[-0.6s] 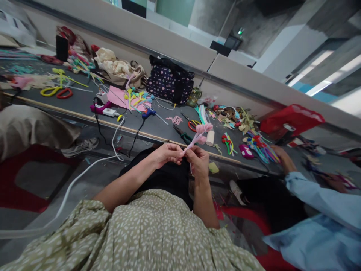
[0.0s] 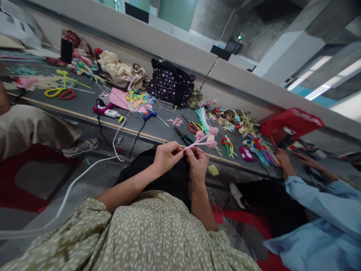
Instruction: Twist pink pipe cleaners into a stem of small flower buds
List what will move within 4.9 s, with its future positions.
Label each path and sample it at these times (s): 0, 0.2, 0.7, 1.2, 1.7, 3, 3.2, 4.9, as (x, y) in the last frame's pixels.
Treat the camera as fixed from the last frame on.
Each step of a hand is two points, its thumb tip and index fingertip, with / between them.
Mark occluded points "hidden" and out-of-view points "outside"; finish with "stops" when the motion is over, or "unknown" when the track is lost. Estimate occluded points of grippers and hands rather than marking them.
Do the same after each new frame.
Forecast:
left hand: (183, 151)/(181, 156) (184, 152)/(183, 156) (182, 153)/(184, 157) (184, 159)/(184, 160) (186, 154)/(182, 157) (184, 157)/(185, 162) (184, 159)/(183, 161) (187, 152)/(183, 156)

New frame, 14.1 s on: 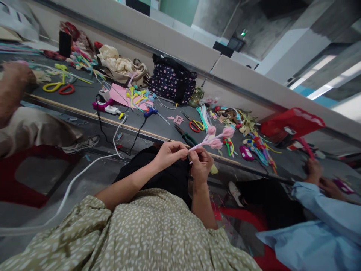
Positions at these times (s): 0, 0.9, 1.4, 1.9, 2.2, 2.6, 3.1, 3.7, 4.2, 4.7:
pink pipe-cleaner stem with flower buds: (205, 142) (200, 139) (202, 139) (200, 142) (199, 140) (199, 139) (201, 139) (201, 139) (198, 135) (194, 133)
left hand: (190, 152)/(187, 156) (189, 152)/(186, 153) (190, 152)/(187, 154) (186, 156)/(187, 158) (187, 155)/(185, 156) (188, 152)/(185, 153) (186, 150)/(186, 151) (187, 154)/(186, 154) (188, 154)/(182, 155) (182, 148)/(182, 152)
right hand: (192, 150)/(192, 155) (191, 151)/(190, 153) (191, 150)/(190, 152) (189, 153)/(190, 154) (189, 152)/(189, 153) (190, 149)/(190, 150) (189, 149)/(188, 151) (192, 148)/(192, 149) (190, 146)/(188, 149) (187, 147)/(185, 148)

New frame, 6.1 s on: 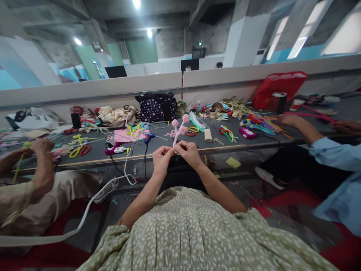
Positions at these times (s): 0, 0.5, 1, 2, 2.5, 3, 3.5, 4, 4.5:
pink pipe-cleaner stem with flower buds: (177, 135) (172, 141) (162, 145) (162, 148) (161, 148) (162, 149) stops
right hand: (176, 146)/(175, 151) (175, 152)/(175, 155) (186, 146)/(185, 146) (177, 157)/(177, 157) stops

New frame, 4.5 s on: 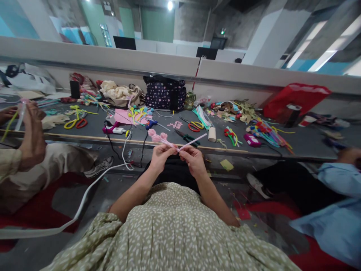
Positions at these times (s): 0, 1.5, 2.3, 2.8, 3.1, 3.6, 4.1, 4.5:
right hand: (181, 152)/(180, 151) (181, 156)/(179, 154) (179, 157)/(179, 155) (180, 157)/(180, 154) (180, 158)/(180, 157) (181, 155)/(181, 153) (180, 159)/(180, 158) (182, 153)/(181, 154)

